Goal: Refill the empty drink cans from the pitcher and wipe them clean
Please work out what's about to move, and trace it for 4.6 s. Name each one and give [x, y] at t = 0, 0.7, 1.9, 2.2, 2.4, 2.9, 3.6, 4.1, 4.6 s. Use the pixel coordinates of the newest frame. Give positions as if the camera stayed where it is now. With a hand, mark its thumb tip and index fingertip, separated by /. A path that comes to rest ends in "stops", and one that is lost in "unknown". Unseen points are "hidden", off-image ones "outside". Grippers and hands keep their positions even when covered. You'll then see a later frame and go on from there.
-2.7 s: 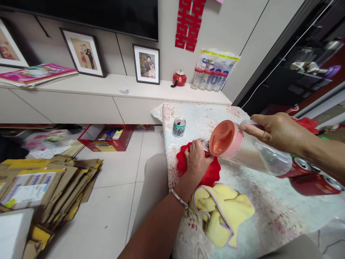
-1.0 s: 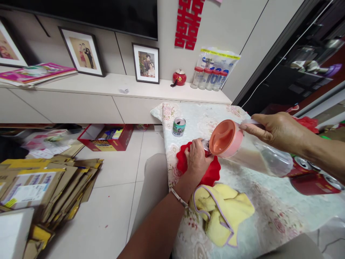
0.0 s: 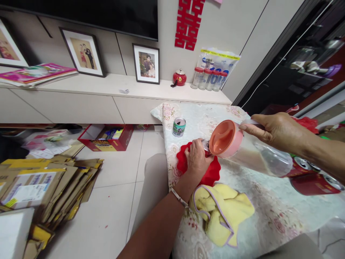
clear pitcher with pink lid: [250, 149] [260, 144] [267, 156] stops
red drink can: [205, 150] [203, 151] [203, 151] [202, 151] [202, 151] [203, 153] [206, 164] stops
yellow cloth with purple trim: [222, 212] [222, 212] [222, 212] [222, 212] [222, 212] [221, 208] [249, 211] [231, 207] [231, 206]
left hand: [210, 155]/[204, 140] [208, 153]/[202, 141] [209, 152]/[201, 140] [208, 153]/[201, 140] [208, 154]/[201, 141] [209, 156]/[202, 141] [213, 168]/[208, 151] [214, 165]/[206, 152] [213, 165]/[205, 153]
right hand: [242, 128]/[261, 133] [298, 119]/[299, 139] [316, 160]/[298, 170] [313, 164]/[293, 166] [320, 182]/[303, 175] [219, 203]/[215, 195] [278, 190]/[273, 188] [221, 159]/[215, 161] [219, 168]/[211, 168]

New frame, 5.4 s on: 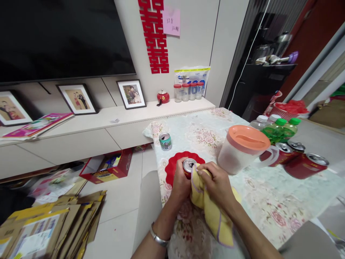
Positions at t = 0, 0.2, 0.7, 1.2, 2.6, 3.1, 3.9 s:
red drink can: [189, 170] [190, 170] [187, 162] stops
yellow cloth with purple trim: [213, 206] [212, 203] [210, 196] [210, 198] [210, 202] stops
left hand: [201, 174]/[189, 160] [200, 172]/[189, 159] [193, 168]/[185, 153] [195, 168]/[183, 152] [190, 173]/[184, 154] [191, 170]/[185, 155] [187, 174]/[182, 156]
right hand: [201, 168]/[198, 170] [204, 161]/[201, 162] [195, 160]/[188, 158] [198, 162]/[194, 155] [197, 166]/[190, 157] [197, 167]/[192, 160] [194, 172]/[190, 171]

